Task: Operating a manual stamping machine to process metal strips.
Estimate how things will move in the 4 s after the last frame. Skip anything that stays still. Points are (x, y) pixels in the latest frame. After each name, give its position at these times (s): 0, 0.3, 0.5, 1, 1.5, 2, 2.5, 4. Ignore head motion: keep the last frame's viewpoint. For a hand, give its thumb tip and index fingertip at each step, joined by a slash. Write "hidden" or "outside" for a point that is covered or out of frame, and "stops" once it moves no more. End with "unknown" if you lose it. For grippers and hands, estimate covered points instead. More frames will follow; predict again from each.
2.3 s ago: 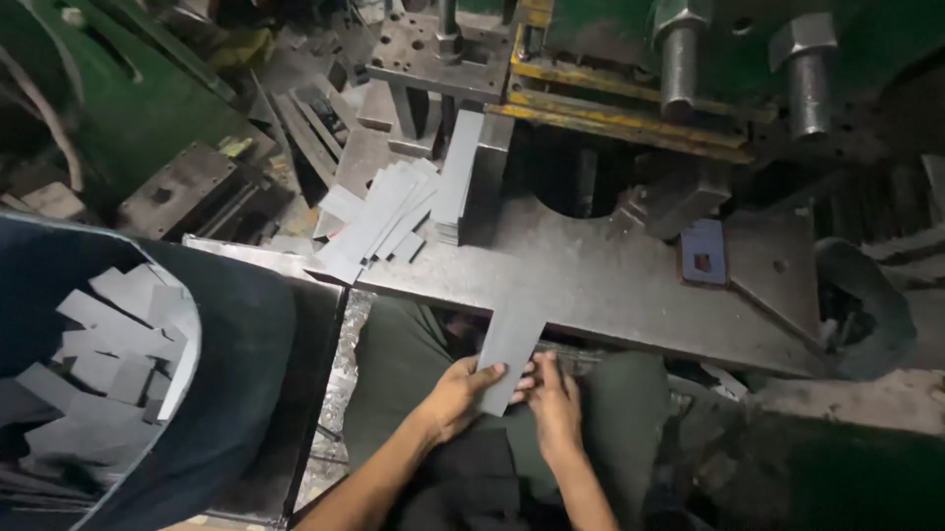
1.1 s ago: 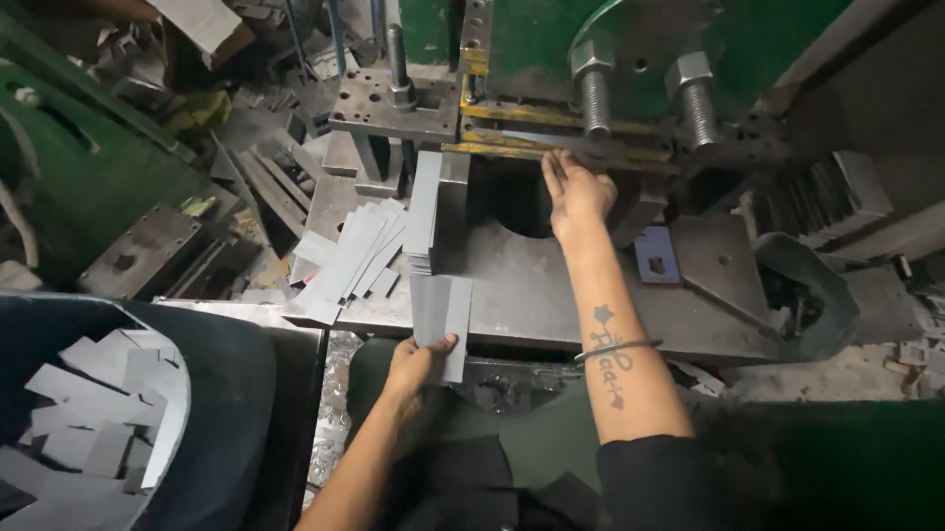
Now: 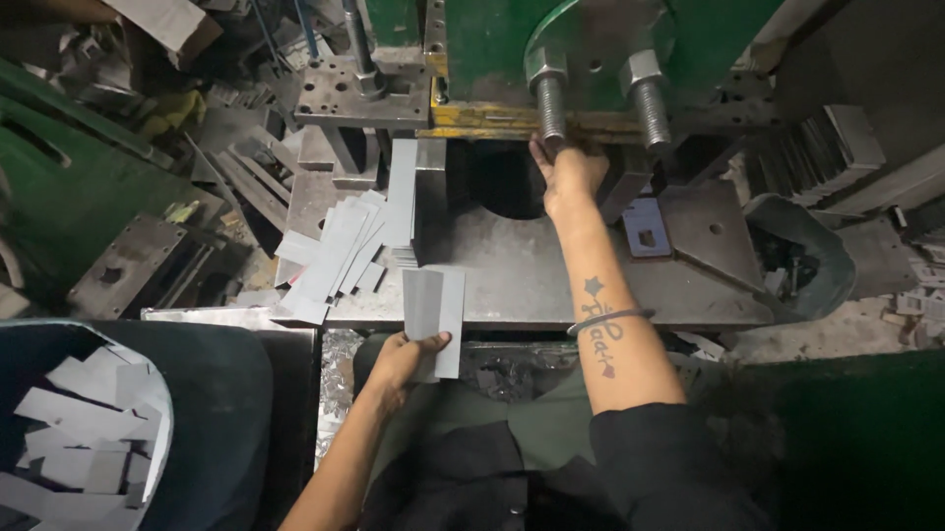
stack of grey metal strips: (433, 320) (433, 322) (434, 321) (433, 323) (432, 324) (432, 322) (432, 320) (448, 332)
grey metal strip: (534, 158) (535, 180) (536, 195) (528, 264) (528, 264) (528, 264) (528, 264) hidden
grey metal strip: hidden hidden hidden (460, 326) (542, 128) (529, 117) (530, 269) (530, 269)
left hand: (443, 336)/(432, 340) (445, 337)/(431, 341) (443, 339)/(432, 343) (452, 341)/(440, 343) (448, 323)/(445, 335) (451, 320)/(437, 331) (450, 322)/(441, 332) (465, 337)/(454, 337)
right hand: (557, 139)/(577, 129) (553, 131)/(570, 131) (544, 206)/(546, 211) (467, 307)/(474, 302) (577, 149)/(592, 151) (562, 127)/(576, 128) (567, 133)/(586, 133) (475, 311)/(480, 313)

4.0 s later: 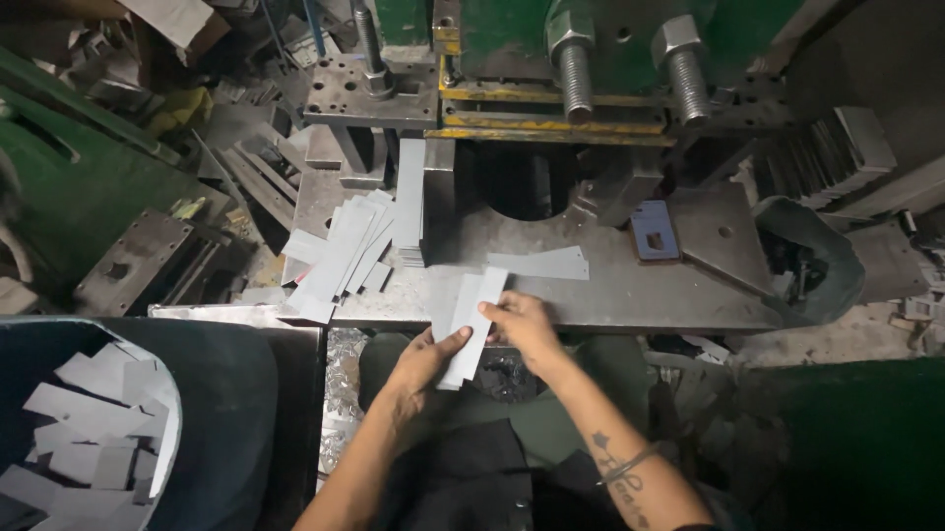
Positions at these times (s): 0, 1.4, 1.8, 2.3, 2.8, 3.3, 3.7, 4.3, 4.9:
stack of grey metal strips: (453, 324) (465, 271) stops
grey metal strip: (480, 322) (541, 112) (538, 116) (544, 170) (549, 230) (546, 260) hidden hidden hidden
grey metal strip: hidden hidden hidden hidden hidden (481, 267) (546, 123) (538, 115) hidden
left hand: (470, 330)/(459, 330) (474, 281)/(467, 274) (477, 282)/(468, 274) (470, 280)/(462, 271) (468, 282)/(457, 273) (475, 283)/(463, 276) (474, 282)/(462, 278) (472, 280)/(464, 280) (466, 276)/(464, 273)
right hand: (480, 304)/(485, 307) (562, 129)/(563, 125) (566, 134)/(581, 132) (575, 140)/(593, 135) (567, 236)/(566, 239) (486, 267)/(490, 265) (554, 137)/(563, 135) (576, 130)/(566, 120) (568, 123)/(571, 128)

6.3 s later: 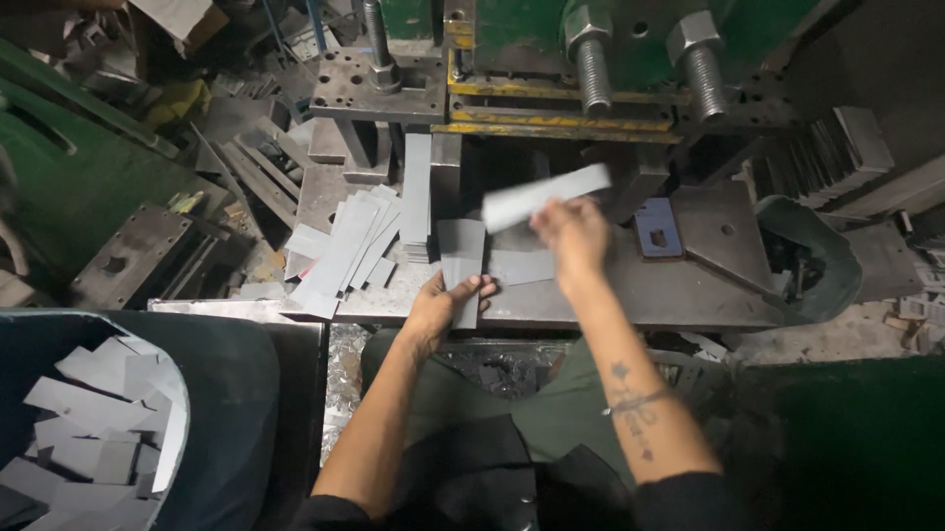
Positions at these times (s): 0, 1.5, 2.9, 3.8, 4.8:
grey metal strip: hidden hidden (545, 181) (542, 112) (555, 135)
right hand: (551, 201)/(564, 202) (579, 129)/(590, 128) (552, 191)/(568, 196) (572, 120)/(577, 121) (573, 141)/(580, 147)

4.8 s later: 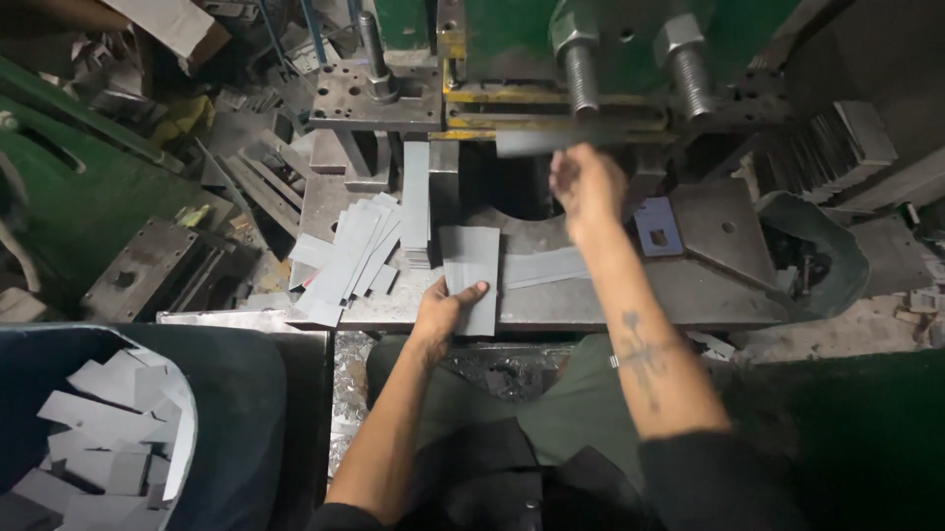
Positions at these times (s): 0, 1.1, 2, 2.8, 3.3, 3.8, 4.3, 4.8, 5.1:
grey metal strip: (552, 143) (541, 269) hidden hidden hidden hidden hidden hidden hidden
grey metal strip: hidden (564, 133) (541, 118) (548, 212) (552, 267) hidden hidden hidden hidden
grey metal strip: hidden hidden hidden hidden hidden (547, 197) (535, 120) stops
right hand: (571, 148)/(577, 154) (578, 144)/(592, 145) (567, 127)/(579, 137) (584, 138)/(588, 130) (557, 266)/(560, 271) (556, 203)/(567, 206) (556, 127)/(560, 131) (565, 122)/(573, 129) (572, 124)/(578, 130)

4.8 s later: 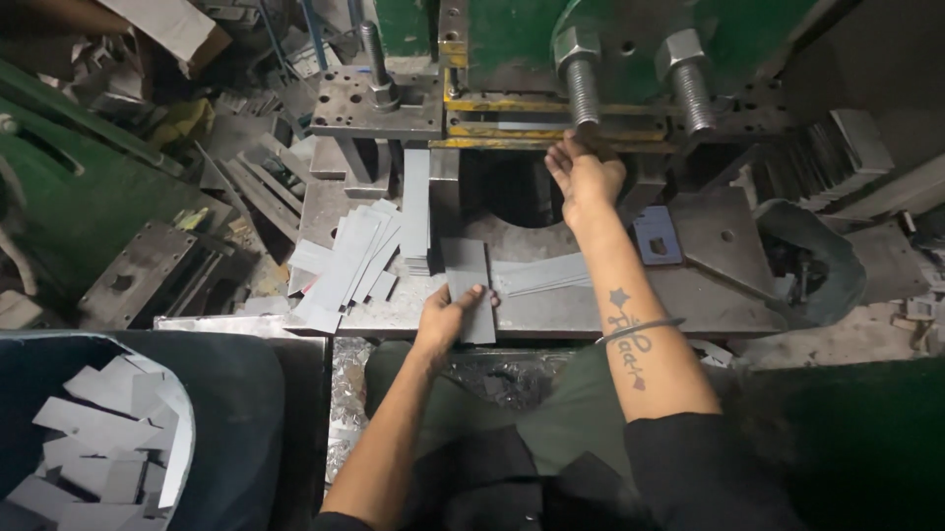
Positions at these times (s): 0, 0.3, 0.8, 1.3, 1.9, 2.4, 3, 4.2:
grey metal strip: (540, 127) (540, 127) (543, 133) (555, 275) hidden hidden hidden hidden
grey metal strip: hidden hidden hidden hidden (564, 170) (546, 131) (556, 310) (556, 310)
right hand: (567, 131)/(574, 138) (573, 133)/(579, 139) (574, 141)/(576, 140) (554, 271)/(552, 280) (577, 177)/(586, 183) (561, 139)/(560, 142) (564, 136)/(572, 139) (568, 316)/(571, 321)

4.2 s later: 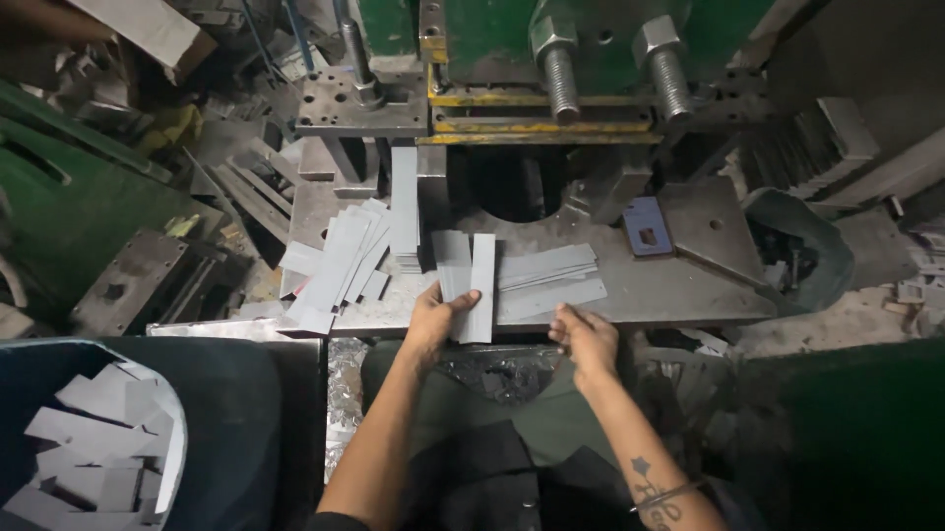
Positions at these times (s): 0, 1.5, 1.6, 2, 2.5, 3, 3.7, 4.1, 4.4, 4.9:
grey metal strip: (481, 288) (535, 122) (535, 122) (545, 161) (558, 214) hidden hidden hidden hidden hidden
grey metal strip: hidden hidden hidden hidden hidden (491, 296) (532, 126) (529, 124) (529, 124) hidden
left hand: (480, 292)/(468, 288) (477, 291)/(475, 289) (477, 288)/(477, 287) (476, 289)/(476, 283) (477, 295)/(471, 291) (491, 304)/(476, 303) (468, 283)/(472, 289) (467, 281)/(471, 290) (458, 276)/(472, 287) (471, 286)/(473, 287)
right hand: (562, 308)/(566, 313) (565, 129)/(568, 129) (561, 129)/(567, 129) (578, 140)/(584, 134) (571, 222)/(570, 228) (519, 294)/(521, 296) (558, 133)/(565, 133) (554, 129)/(559, 134) (553, 130)/(562, 134) (564, 138)/(568, 134)

